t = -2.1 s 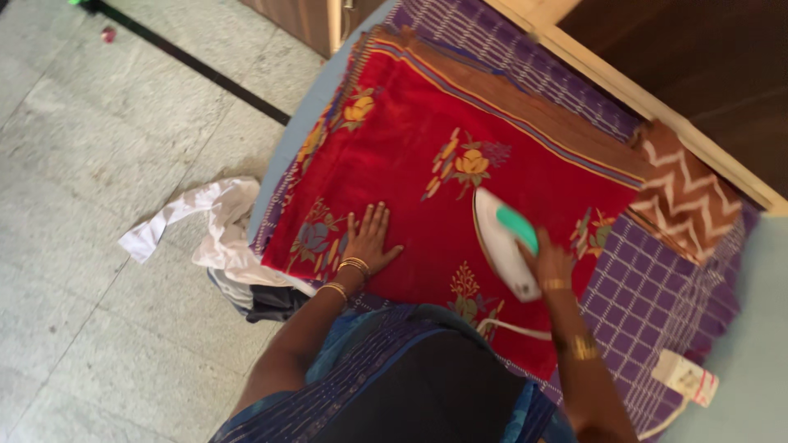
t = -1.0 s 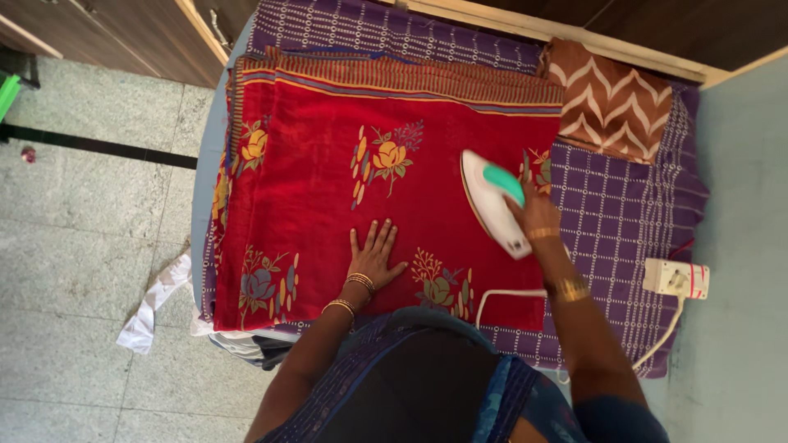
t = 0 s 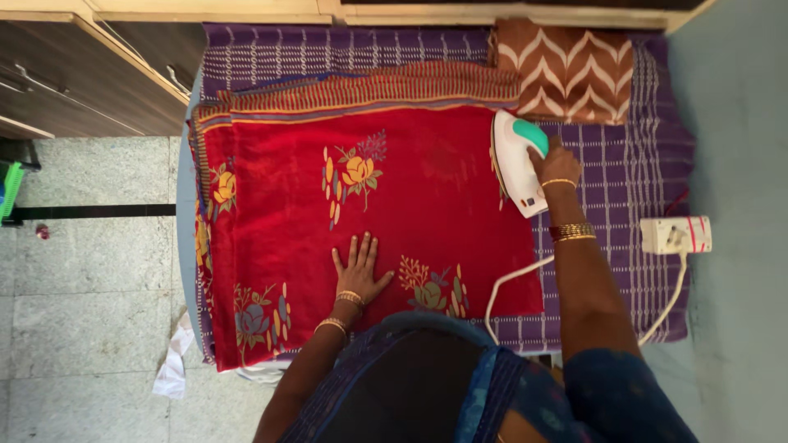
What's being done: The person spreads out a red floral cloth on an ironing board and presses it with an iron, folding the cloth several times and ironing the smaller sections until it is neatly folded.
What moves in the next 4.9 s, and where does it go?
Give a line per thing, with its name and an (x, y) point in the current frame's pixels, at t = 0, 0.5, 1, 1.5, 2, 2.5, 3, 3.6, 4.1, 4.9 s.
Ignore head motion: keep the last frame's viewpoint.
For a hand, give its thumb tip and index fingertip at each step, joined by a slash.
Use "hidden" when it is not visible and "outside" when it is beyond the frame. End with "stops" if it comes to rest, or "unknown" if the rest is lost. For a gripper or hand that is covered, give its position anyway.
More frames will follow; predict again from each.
red floral cloth: (367, 207) (367, 207) (367, 207) (363, 197) (361, 200) (368, 265) (376, 264) (377, 231) (370, 228) (363, 226)
white and teal iron: (520, 160) (582, 256) (616, 269) stops
left hand: (393, 275)/(374, 237) (319, 289)/(295, 266) (261, 328)/(241, 338) (259, 302)/(249, 314) (258, 288)/(254, 289) (193, 342)/(176, 324) (198, 290)/(194, 287) (216, 169)/(215, 177) (247, 176)/(243, 179) (259, 202)/(232, 183)
right hand: (525, 149)/(549, 141) (588, 233)/(609, 225) (539, 263)/(558, 260) (520, 275)/(546, 267) (525, 260)/(529, 256) (643, 281)/(659, 262) (608, 243)/(610, 233) (532, 139)/(528, 135) (521, 152)/(527, 147) (518, 192)/(539, 175)

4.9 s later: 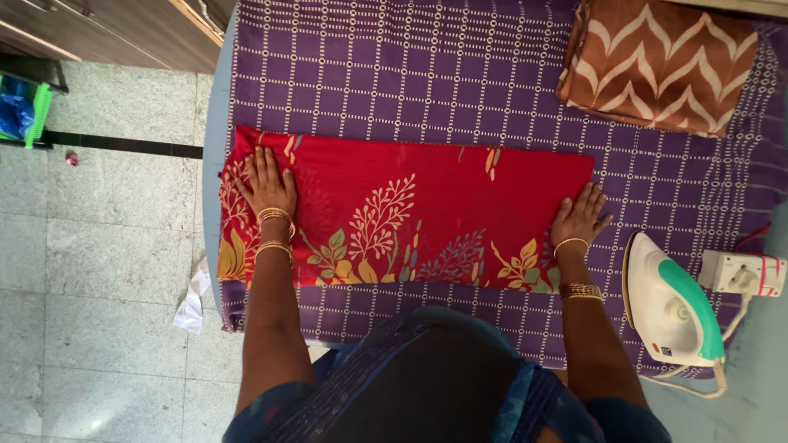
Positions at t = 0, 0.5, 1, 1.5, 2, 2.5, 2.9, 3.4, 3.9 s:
white and teal iron: (671, 303) (671, 303) (671, 303) (665, 281) (599, 281) (587, 211) (581, 203) (551, 281) (517, 185)
left hand: (288, 162)/(261, 137) (383, 228)/(375, 195) (261, 215)/(225, 198) (347, 216)/(327, 185) (362, 218)/(346, 186) (356, 221)/(341, 190) (348, 230)/(331, 201) (327, 237)/(312, 212) (319, 246)/(301, 220)
right hand: (568, 189)/(595, 172) (436, 232)/(443, 199) (529, 209)/(548, 180) (675, 269)/(717, 268) (612, 272)/(642, 261) (595, 184)/(627, 168) (584, 174)/(613, 156) (561, 265)/(582, 246) (524, 146)/(545, 118)

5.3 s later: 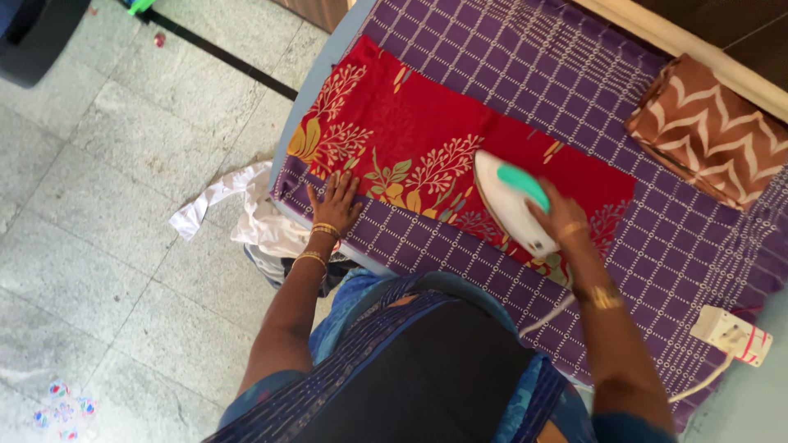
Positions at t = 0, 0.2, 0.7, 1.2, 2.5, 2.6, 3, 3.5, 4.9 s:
white and teal iron: (512, 202) (518, 248) (447, 217) (373, 187) (391, 137) (400, 149) (428, 158) (434, 123) (525, 239)
left hand: (362, 203)/(356, 174) (362, 203)/(355, 172) (341, 209)/(332, 178) (301, 214)/(296, 188) (360, 192)/(328, 160) (365, 192)/(341, 159) (393, 206)/(387, 177) (391, 201)/(386, 170) (425, 201)/(424, 165)
right hand: (526, 202)/(540, 176) (532, 251)/(542, 227) (462, 222)/(465, 199) (380, 190)/(388, 165) (400, 135)/(420, 121) (410, 148)/(429, 133) (438, 158)/(460, 146) (442, 118)/(464, 109) (535, 237)/(560, 239)

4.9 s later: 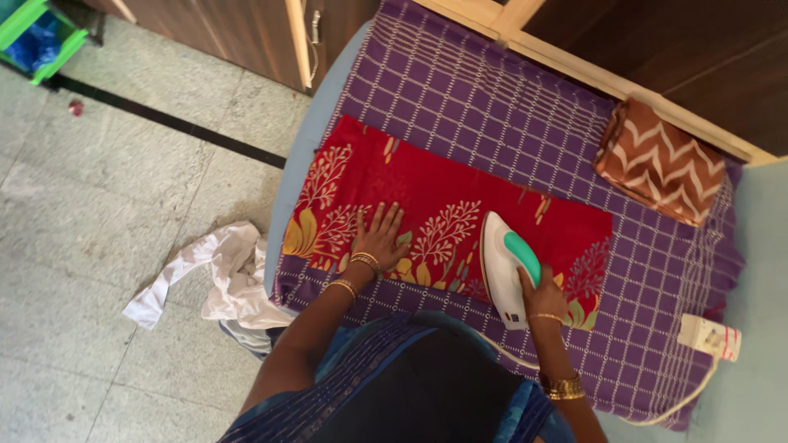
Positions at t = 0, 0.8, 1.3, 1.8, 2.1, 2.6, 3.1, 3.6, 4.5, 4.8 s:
white and teal iron: (508, 268) (521, 249) (533, 303) (557, 216) (591, 235) (617, 321) (638, 334) (647, 346) stops
left hand: (407, 246)/(399, 209) (401, 239)/(393, 203) (443, 245)/(432, 209) (446, 263)/(443, 228) (444, 260)/(440, 225) (429, 254)/(431, 221) (320, 235)/(293, 229) (316, 217)/(294, 225) (313, 218)/(262, 215) (327, 242)/(276, 238)
right hand: (518, 266)/(539, 262) (526, 241)/(549, 242) (533, 303)/(554, 304) (548, 210)/(569, 216) (582, 226)/(608, 231) (614, 311)/(637, 323) (636, 319)/(668, 330) (555, 286)/(579, 291) (558, 270)/(563, 257) (580, 281)/(586, 265)

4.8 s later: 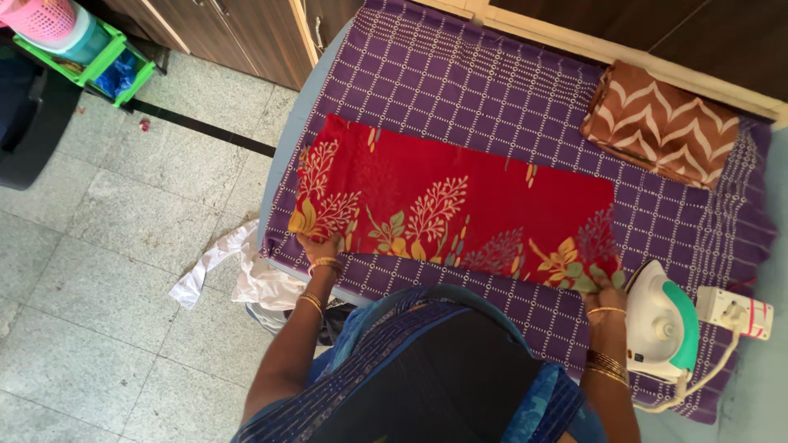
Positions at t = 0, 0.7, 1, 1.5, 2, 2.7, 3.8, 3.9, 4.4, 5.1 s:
red floral cloth: (453, 204) (414, 198) (414, 201) (412, 206) (414, 203) (472, 211) (462, 213) (461, 213) (463, 213) (468, 214)
left hand: (337, 230)/(292, 225) (379, 198)/(383, 199) (399, 206)/(400, 205) (384, 221)/(382, 216) (349, 225)/(327, 238) (475, 270)/(493, 238) (477, 245)/(469, 209) (484, 249)/(477, 214) (473, 280)/(498, 261) (481, 290)/(502, 286)
right hand: (595, 267)/(604, 252) (441, 238)/(442, 220) (434, 240)/(436, 215) (454, 263)/(443, 244) (435, 271)/(434, 241) (541, 221)/(497, 218) (496, 198)/(492, 205) (485, 193)/(478, 202) (495, 184)/(515, 187) (489, 222)/(525, 221)

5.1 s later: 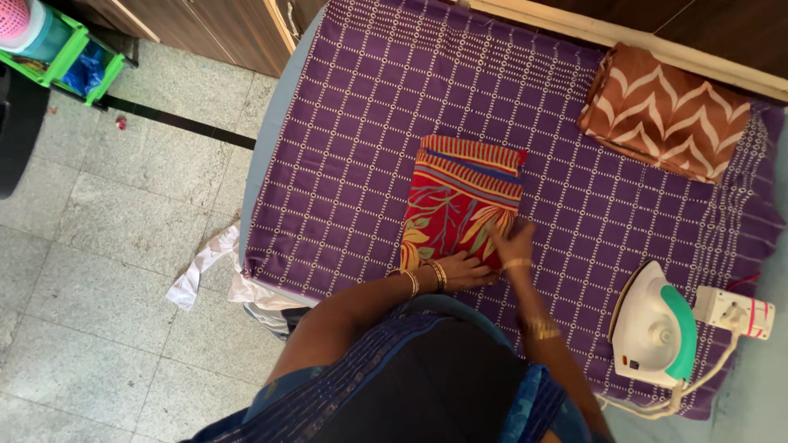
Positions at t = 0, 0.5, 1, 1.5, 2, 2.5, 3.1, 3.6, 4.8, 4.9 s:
red floral cloth: (462, 207) (464, 207) (462, 204) (450, 209) (439, 195) (471, 222) stops
white and teal iron: (653, 325) (653, 325) (653, 325) (653, 325) (653, 325) (653, 325) (651, 315) (525, 270) (525, 272) (529, 265)
left hand: (476, 284)/(498, 279) (445, 267)/(452, 256) (417, 243)/(408, 244) (437, 239)/(437, 238) (408, 215)/(405, 202) (422, 248)/(383, 221) (450, 276)/(454, 243) (447, 289)/(457, 258) (435, 288)/(447, 263) (435, 288)/(448, 263)
right hand: (483, 217)/(520, 213) (487, 243)/(516, 231) (483, 232)/(475, 233) (452, 249)/(439, 250) (489, 180)/(495, 167) (520, 247)/(534, 238) (651, 304)/(688, 308) (535, 268)/(555, 242) (537, 266)/(555, 240) (541, 262)/(559, 237)

